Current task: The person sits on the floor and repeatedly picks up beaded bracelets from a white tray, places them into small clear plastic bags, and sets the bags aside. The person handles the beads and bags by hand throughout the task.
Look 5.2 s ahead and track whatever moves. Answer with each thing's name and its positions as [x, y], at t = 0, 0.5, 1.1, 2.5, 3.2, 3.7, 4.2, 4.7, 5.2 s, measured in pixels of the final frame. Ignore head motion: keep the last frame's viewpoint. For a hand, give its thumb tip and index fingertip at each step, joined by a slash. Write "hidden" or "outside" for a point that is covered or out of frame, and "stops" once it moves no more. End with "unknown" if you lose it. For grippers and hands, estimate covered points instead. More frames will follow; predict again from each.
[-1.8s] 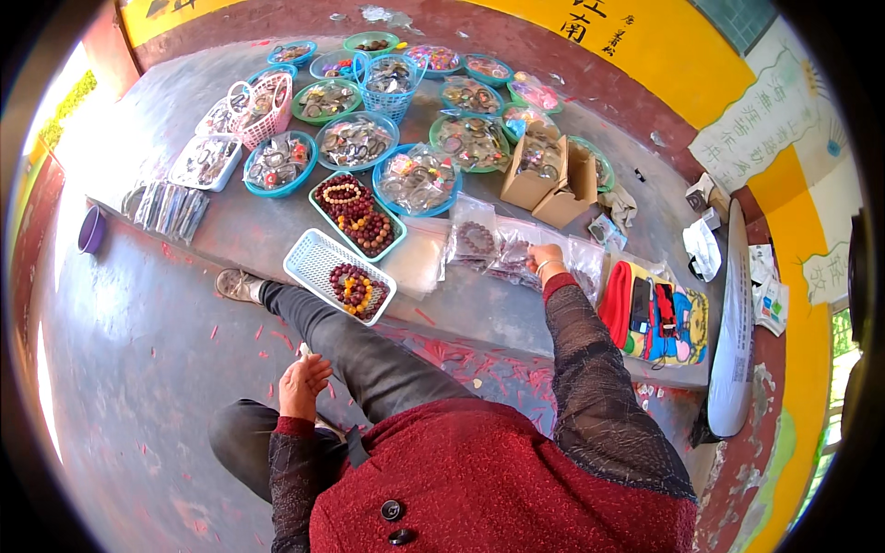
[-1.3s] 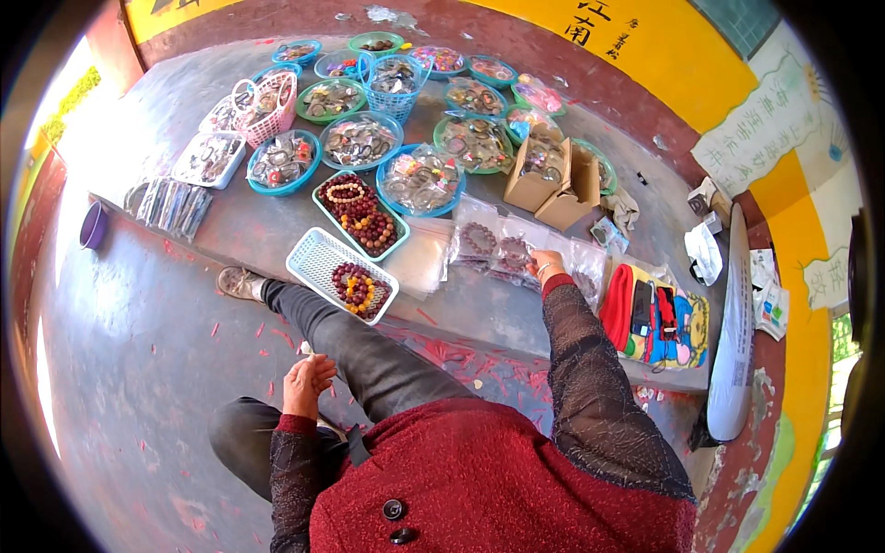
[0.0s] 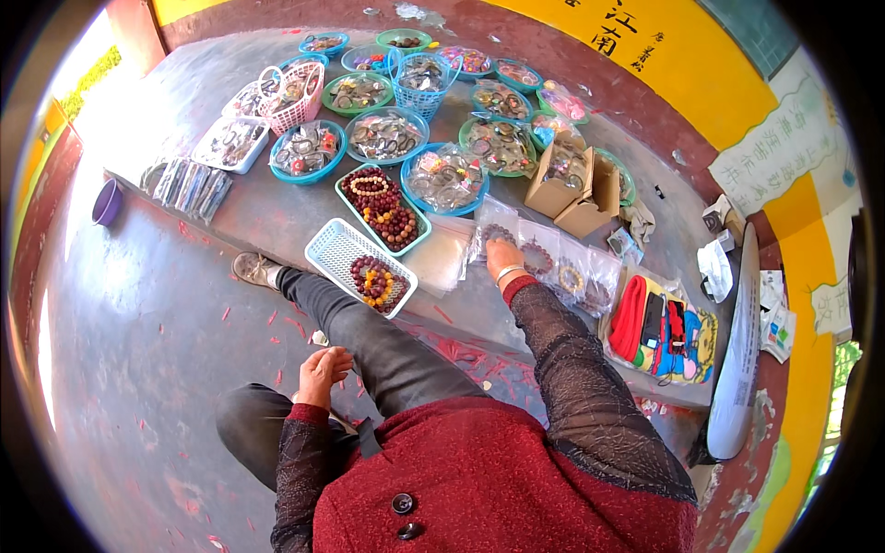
small clear zip bag: hidden [445, 256] [445, 256] [445, 258] [443, 283] [315, 347] [329, 370] [334, 398] [335, 391]
left hand: [330, 348]/[342, 351] [333, 348]/[344, 350] [335, 348]/[346, 350] [339, 348]/[349, 350] [336, 345]/[348, 346] [269, 345]/[307, 325] [301, 357]/[314, 350] [331, 375]/[343, 374] [316, 362]/[304, 341]
right hand: [493, 249]/[492, 247] [488, 244]/[489, 244] [444, 281]/[450, 273] [442, 285]/[445, 292] [465, 281]/[460, 279] [358, 364]/[337, 358] [371, 359]/[359, 334] [351, 363]/[350, 358] [350, 363]/[355, 360]

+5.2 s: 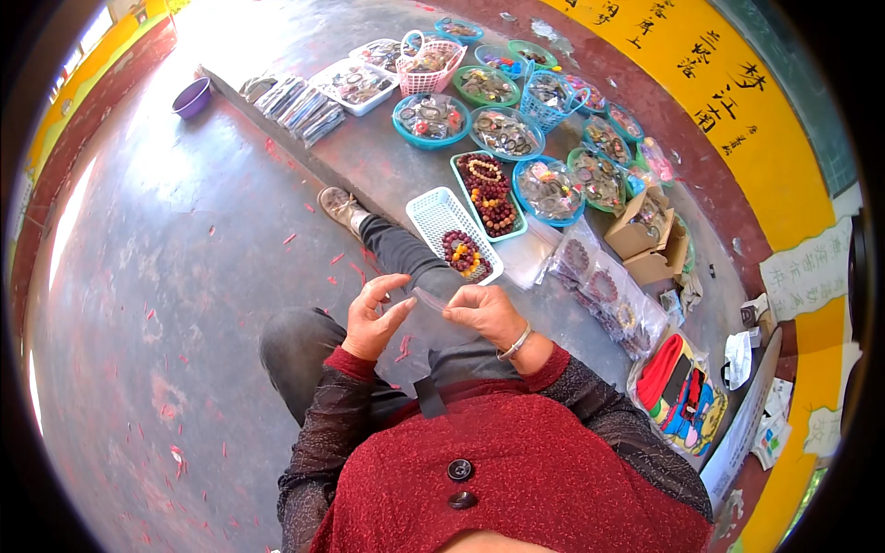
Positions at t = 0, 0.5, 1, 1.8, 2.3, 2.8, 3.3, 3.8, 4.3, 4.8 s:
small clear zip bag: [415, 337] [418, 329] [424, 335] [424, 326] [410, 333] [410, 341] [408, 350] [423, 352] [421, 380] [394, 365]
left hand: [408, 303]/[404, 279] [422, 317]/[426, 303] [413, 313]/[421, 307] [418, 309]/[416, 310] [404, 324]/[405, 319] [400, 326]/[402, 317] [397, 337]/[396, 323] [412, 366]/[405, 342] [402, 394]/[405, 377] [399, 374]/[386, 350]
right hand: [445, 313]/[449, 313] [436, 327]/[451, 319] [430, 320]/[446, 322] [441, 308]/[439, 296] [417, 357]/[415, 351] [423, 354]/[416, 349] [430, 372]/[429, 369] [452, 357]/[431, 358] [444, 379]/[421, 381] [407, 386]/[399, 377]

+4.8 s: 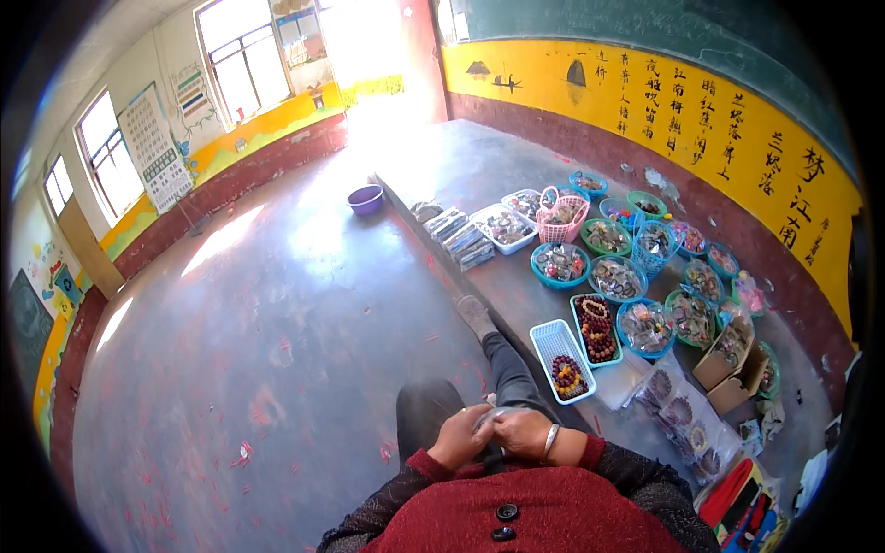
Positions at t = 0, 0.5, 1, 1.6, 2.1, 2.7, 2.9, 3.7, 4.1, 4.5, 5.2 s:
small clear zip bag: [491, 419] [480, 425] [467, 418] [467, 424] [481, 427] [491, 433] [491, 430] [496, 445] [499, 446] [503, 446] [505, 432]
dark red large-bead bracelet: [567, 376] [567, 376] [567, 376] [565, 375] [610, 343] [582, 371] [581, 370] [506, 395] [506, 407] hidden hidden
left hand: [492, 423]/[489, 407] [475, 413]/[478, 408] [457, 412]/[456, 407] [457, 418]/[458, 414] [469, 422]/[471, 417] [477, 422]/[478, 418] [479, 417]/[478, 414] [496, 410]/[499, 409] [501, 414]/[502, 414] [503, 414]/[502, 417] [493, 409]/[499, 411]
right hand: [494, 437]/[491, 431] [501, 432]/[492, 423] [579, 389]/[576, 385] [564, 376]/[567, 371] [632, 334]/[609, 329] [610, 362]/[585, 354] [604, 362]/[581, 359] [521, 405]/[514, 398] [518, 413]/[515, 409] [510, 410]/[508, 402] [519, 399]/[512, 389]

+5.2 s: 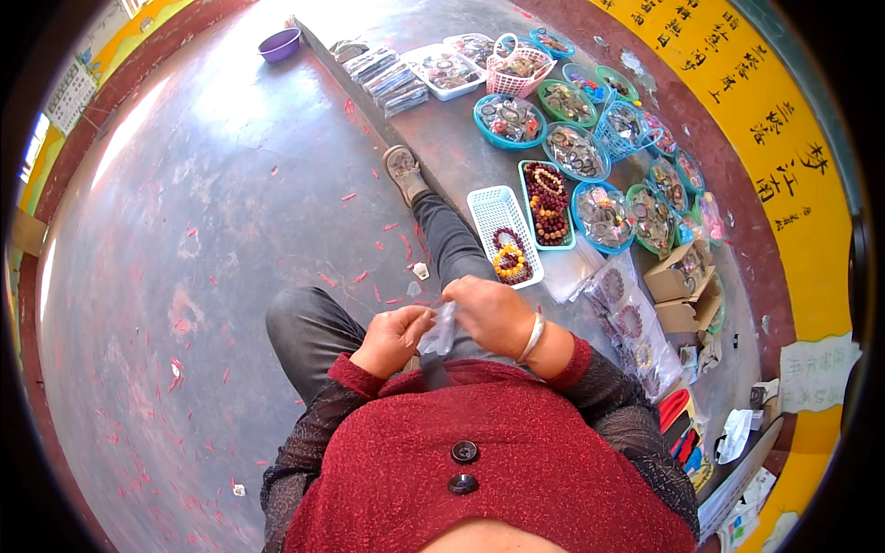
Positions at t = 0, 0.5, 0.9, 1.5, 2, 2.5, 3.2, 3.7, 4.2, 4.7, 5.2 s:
small clear zip bag: [438, 332] [444, 329] [447, 327] hidden hidden hidden [450, 306] [447, 309] [442, 315] [439, 275] [456, 303]
dark red large-bead bracelet: hidden hidden hidden hidden hidden hidden hidden hidden [470, 343] [454, 310] [468, 318]
left hand: [425, 314]/[432, 314] [403, 310]/[402, 309] [438, 322]/[434, 325] [455, 314]/[453, 315] [465, 325]/[470, 322] [434, 330]/[433, 329] [424, 311]/[426, 305] [411, 313]/[414, 310] [418, 346]/[456, 305] [413, 273]/[448, 276] [433, 302]/[447, 289]
right hand: [460, 308]/[451, 294] [476, 293]/[475, 280] [477, 289]/[473, 267] [486, 287]/[480, 268] [487, 288]/[482, 270] [480, 287]/[477, 271] [482, 311]/[460, 283] [475, 304]/[467, 294] [479, 284]/[466, 279] [491, 288]/[468, 286] [478, 296]/[470, 287]

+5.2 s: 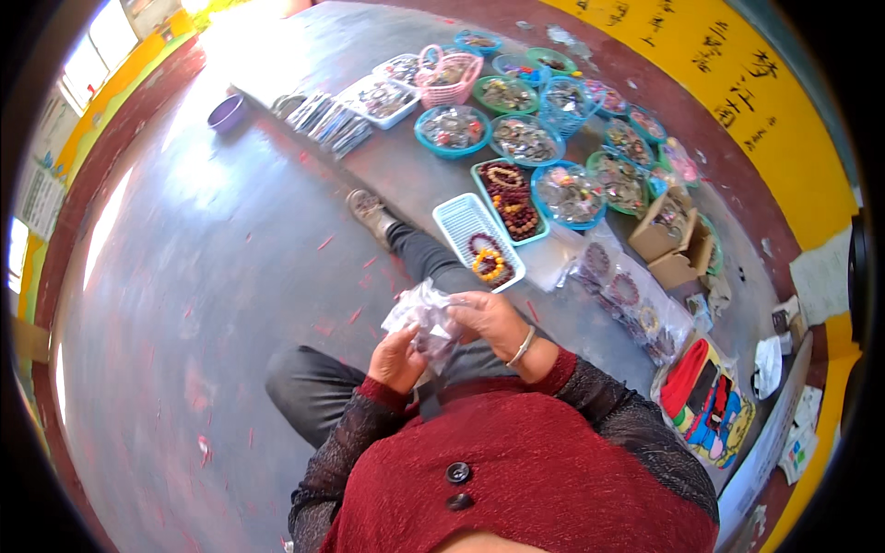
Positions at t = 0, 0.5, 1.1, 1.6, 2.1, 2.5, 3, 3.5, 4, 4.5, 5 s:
small clear zip bag: [427, 322] [459, 306] [646, 307] [703, 347] [664, 333] stops
dark red large-bead bracelet: [437, 333] [468, 318] [649, 319] [703, 350] [660, 338] stops
left hand: [410, 327]/[421, 310] [428, 316]/[437, 300] [406, 297]/[418, 287] [387, 316]/[395, 311] [386, 325]/[392, 319] [390, 323]/[398, 318] [380, 312]/[390, 315] [327, 252]/[338, 237] [321, 247]/[333, 245] [319, 254]/[329, 254] [337, 265]/[346, 267]
right hand: [450, 309]/[442, 302] [470, 312]/[456, 302] [649, 328]/[645, 323] [707, 349]/[707, 347] [662, 344]/[659, 343] [662, 345]/[657, 345] [619, 339]/[612, 340] [513, 326]/[503, 335] [493, 301]/[493, 314] [499, 300]/[488, 301] [504, 290]/[501, 302]

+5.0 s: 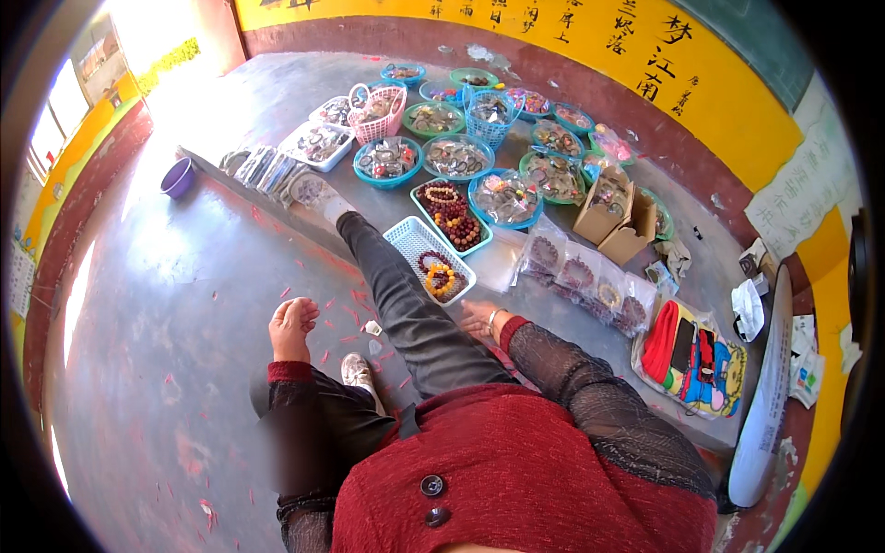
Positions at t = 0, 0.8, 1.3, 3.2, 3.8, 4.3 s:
white perforated plastic tray: [429, 260] [468, 286] [553, 329] [562, 310] stops
left hand: [297, 299]/[305, 301] [340, 284]/[348, 287] [370, 274]/[378, 277] [353, 291]/[360, 296] stops
right hand: [461, 301]/[461, 314] [505, 319]/[502, 324] [588, 358]/[587, 363] [493, 283]/[493, 284] [492, 285]/[492, 287] [502, 278]/[501, 279]

